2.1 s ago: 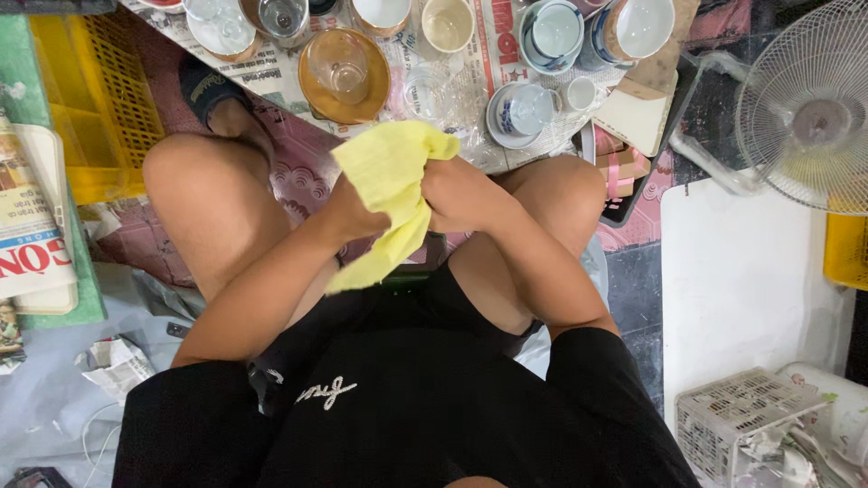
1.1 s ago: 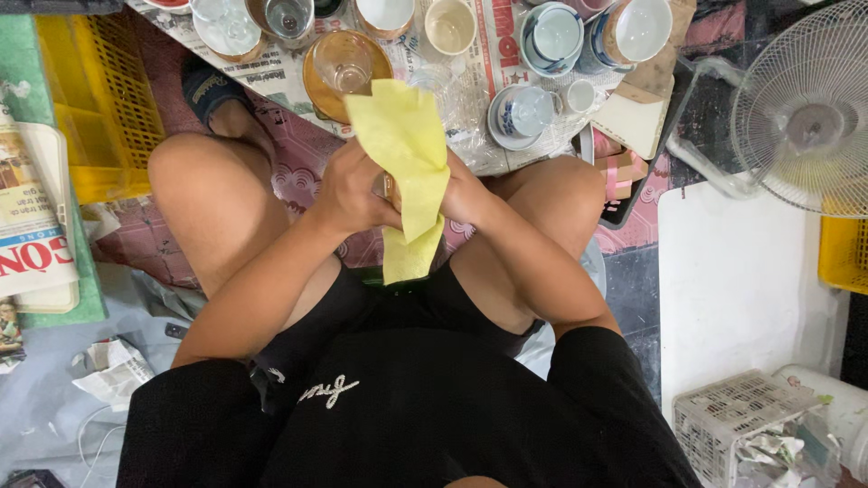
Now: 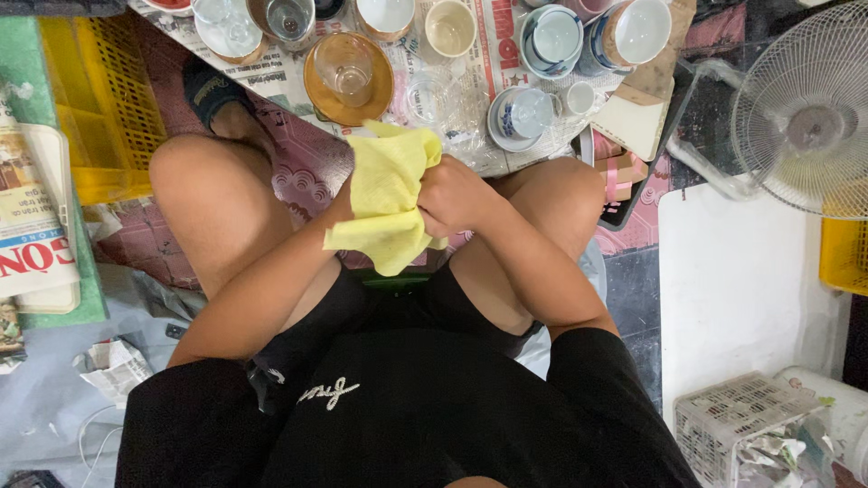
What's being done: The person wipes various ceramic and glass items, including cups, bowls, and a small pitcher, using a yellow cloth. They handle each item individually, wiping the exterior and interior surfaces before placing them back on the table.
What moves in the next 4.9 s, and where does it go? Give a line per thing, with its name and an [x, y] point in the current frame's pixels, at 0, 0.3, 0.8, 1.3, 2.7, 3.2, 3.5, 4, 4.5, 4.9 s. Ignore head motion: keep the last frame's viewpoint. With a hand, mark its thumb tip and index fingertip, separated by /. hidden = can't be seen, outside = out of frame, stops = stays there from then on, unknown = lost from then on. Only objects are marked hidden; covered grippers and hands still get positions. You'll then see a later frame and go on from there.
yellow cloth: [388, 194] [397, 188] [367, 125] [335, 147] [320, 155] [344, 166] [356, 165] [608, 62] [539, 166] [482, 221]
orange-brown cup with white interior: hidden hidden hidden hidden hidden hidden hidden [403, 33] outside outside
left hand: [423, 209]/[423, 179] [423, 201]/[417, 166] [399, 159]/[392, 123] [371, 176]/[374, 137] [373, 159]/[378, 108] [373, 173]/[382, 109] [374, 182]/[392, 120] [408, 85]/outside [401, 18]/outside [385, 26]/outside
right hand: [411, 213]/[410, 200] [404, 204]/[388, 179] [408, 185]/[411, 134] [407, 174]/[396, 117] [382, 201]/[385, 177] [390, 200]/[411, 185] [426, 165]/[420, 168] [661, 96]/[659, 73] [615, 152]/[596, 145] [526, 209]/[532, 208]

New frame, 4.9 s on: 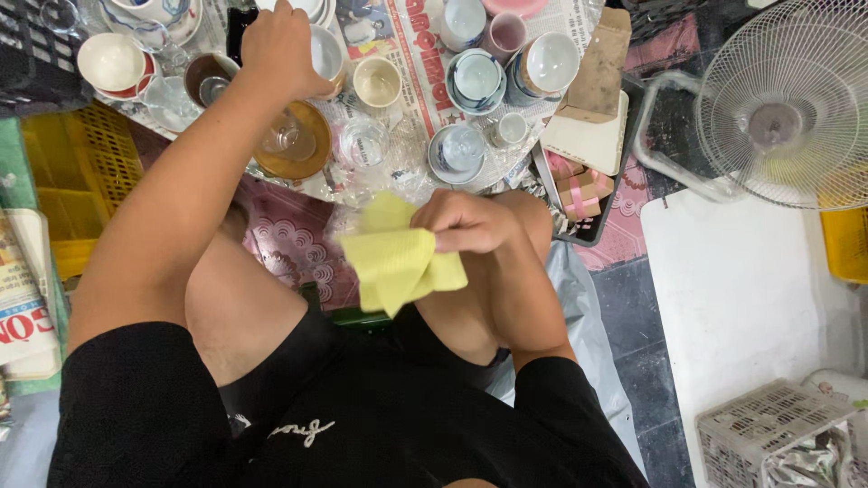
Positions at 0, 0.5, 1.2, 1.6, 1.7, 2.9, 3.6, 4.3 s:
yellow cloth: [400, 260] [406, 262] [433, 181] [432, 164] [430, 139] [311, 171] [293, 191] [310, 191]
blue and white patterned cup: [462, 23] [462, 23] [470, 36] outside outside hidden hidden hidden
left hand: [330, 91]/[296, 36] [378, 56]/[363, 14] [448, 62]/[475, 2] [471, 30]/outside [458, 32]/outside [309, 185]/[339, 169] [328, 180]/[356, 166] [342, 192]/[354, 171]
right hand: [433, 245]/[454, 242] [437, 224]/[439, 238] [477, 157]/[482, 180] [491, 139]/[479, 166] [489, 120]/[475, 150] [333, 237]/[331, 198] [348, 232]/[329, 212] [363, 216]/[343, 202]

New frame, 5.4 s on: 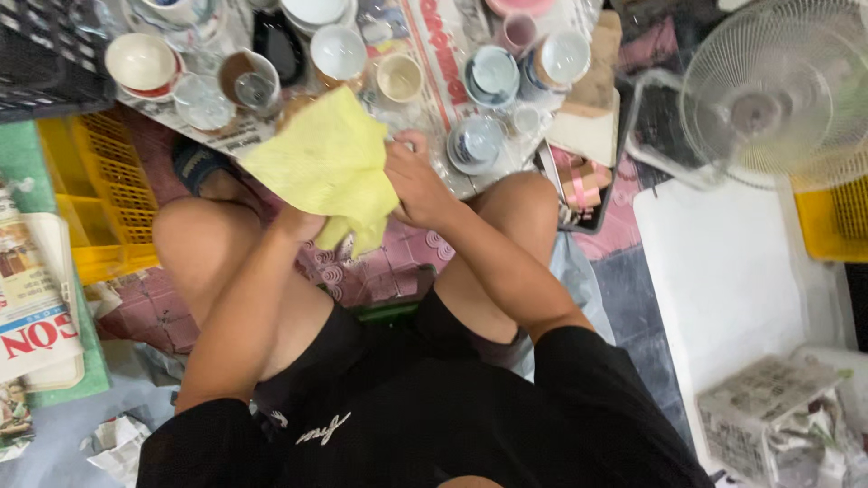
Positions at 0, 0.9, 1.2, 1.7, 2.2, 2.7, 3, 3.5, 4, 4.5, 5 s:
yellow cloth: [330, 165] [337, 188] [382, 150] [363, 135] [333, 151] [331, 168] [329, 165] [342, 162] [335, 207] [342, 190] [377, 145]
blue and white patterned cup: hidden hidden [324, 154] [362, 190] hidden hidden hidden hidden [331, 173] [337, 155] [349, 163]
left hand: [341, 185]/[360, 171] [331, 170]/[340, 152] [327, 190]/[318, 132] [340, 199]/[334, 156] [341, 187]/[333, 159] [333, 176]/[340, 154] [334, 191]/[332, 157] [350, 200]/[335, 129] [304, 175]/[341, 169] [340, 197]/[339, 140] [362, 195]/[338, 123]
right hand: [377, 191]/[366, 176] [376, 192]/[364, 178] [406, 149]/[401, 137] [415, 161]/[413, 138] [389, 179]/[382, 152] [352, 226]/[348, 188] [359, 211]/[353, 185] [363, 207]/[354, 192] [370, 210]/[366, 197] [365, 206]/[358, 188] [379, 187]/[370, 177]

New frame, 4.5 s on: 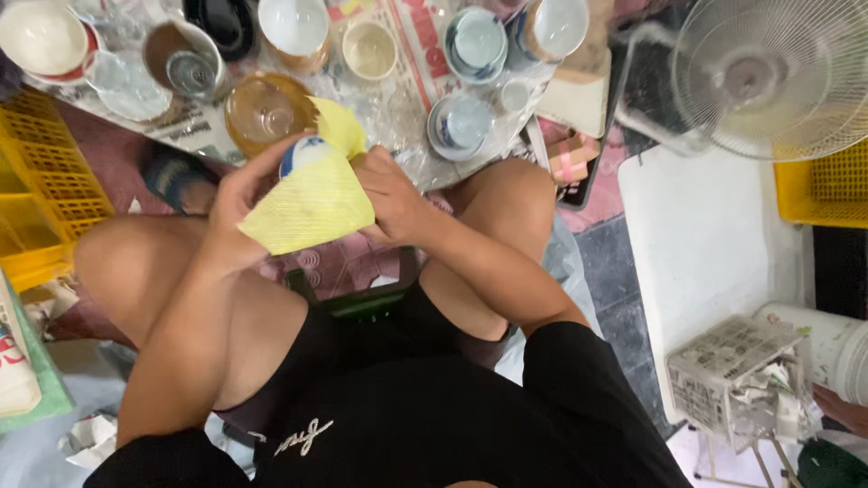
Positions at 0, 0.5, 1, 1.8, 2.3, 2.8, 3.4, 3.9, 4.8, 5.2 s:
yellow cloth: [315, 197] [352, 141] [320, 187] [339, 157] [326, 161] [329, 195] [340, 214] [366, 259] [313, 188] [342, 167]
blue and white patterned cup: [305, 157] [319, 168] [316, 147] [297, 155] [282, 156] [303, 160] [250, 141] [352, 206] [334, 156] [327, 135]
left hand: [313, 208]/[306, 137] [338, 202]/[302, 125] [305, 167]/[329, 142] [343, 206]/[299, 128] [272, 187]/[280, 119] [296, 190]/[296, 121] [202, 182]/[232, 123] [366, 235]/[375, 186] [320, 159]/[337, 147] [324, 163]/[340, 140]
right hand: [343, 211]/[333, 193] [357, 189]/[346, 177] [345, 208]/[335, 191] [356, 193]/[339, 181] [342, 230]/[330, 172] [360, 173]/[369, 124] [405, 187]/[407, 179] [412, 128]/[408, 123] [371, 208]/[359, 174] [349, 200]/[352, 175]

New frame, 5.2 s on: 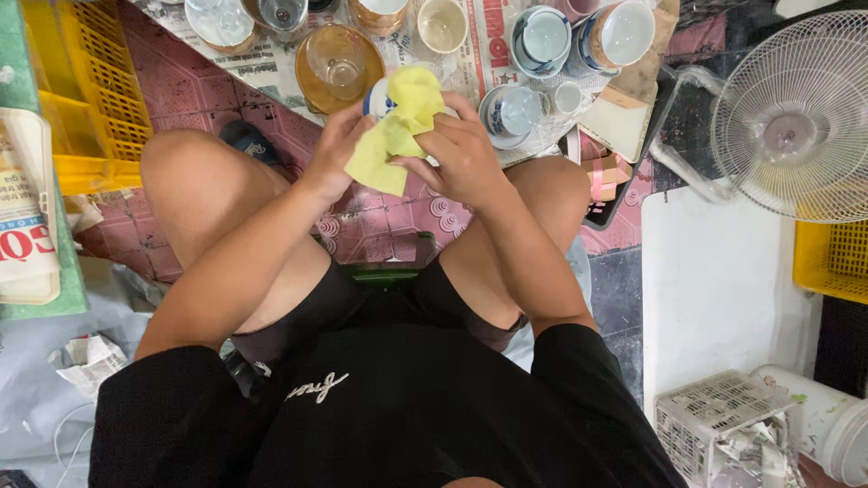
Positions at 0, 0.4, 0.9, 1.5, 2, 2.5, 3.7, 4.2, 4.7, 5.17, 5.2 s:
yellow cloth: [397, 129] [417, 115] [425, 101] [386, 133] [404, 115] [414, 90] [411, 127] [395, 130] [373, 159] [373, 133] [372, 132]
blue and white patterned cup: [382, 100] [386, 107] [388, 117] [382, 99] [375, 104] [378, 99] [380, 112] hidden hidden hidden hidden
left hand: [375, 126]/[393, 109] [400, 154]/[390, 74] [405, 160]/[382, 78] [369, 126]/[381, 94] [383, 148]/[374, 68] [386, 148]/[375, 70] [385, 156]/[382, 104] [367, 149]/[393, 111] [362, 132]/[398, 113] [344, 136]/[377, 122] [346, 136]/[375, 121]
right hand: [396, 163]/[405, 137] [408, 149]/[414, 140] [424, 135]/[414, 130] [385, 168]/[390, 140] [405, 151]/[401, 130] [410, 138]/[412, 126] [404, 165]/[403, 150] [452, 160]/[434, 117] [435, 141]/[421, 117] [415, 196]/[416, 143] [412, 199]/[412, 144]

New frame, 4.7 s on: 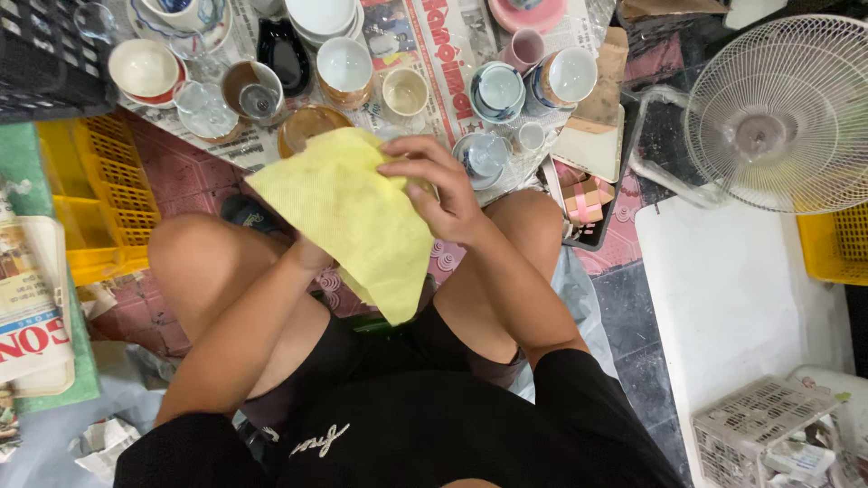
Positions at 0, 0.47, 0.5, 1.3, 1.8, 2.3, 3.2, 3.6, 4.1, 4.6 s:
yellow cloth: [355, 214] [350, 193] [349, 192] [370, 164] [370, 183] [370, 192] [345, 171] [303, 173] [297, 152] [344, 166]
left hand: [344, 191]/[378, 168] [332, 195]/[363, 177] [334, 194]/[361, 176] [371, 207]/[351, 143] [355, 208]/[343, 149] [361, 204]/[369, 156] [352, 181]/[360, 132] [334, 176]/[352, 138] [328, 168]/[352, 144] [344, 186]/[350, 155]
right hand: [410, 190]/[393, 172] [396, 243]/[390, 197] [393, 246]/[386, 197] [382, 217]/[381, 193] [389, 214]/[384, 201] [396, 219]/[385, 203] [403, 184]/[372, 132] [380, 213]/[367, 172] [382, 216]/[373, 169] [380, 214]/[369, 187]

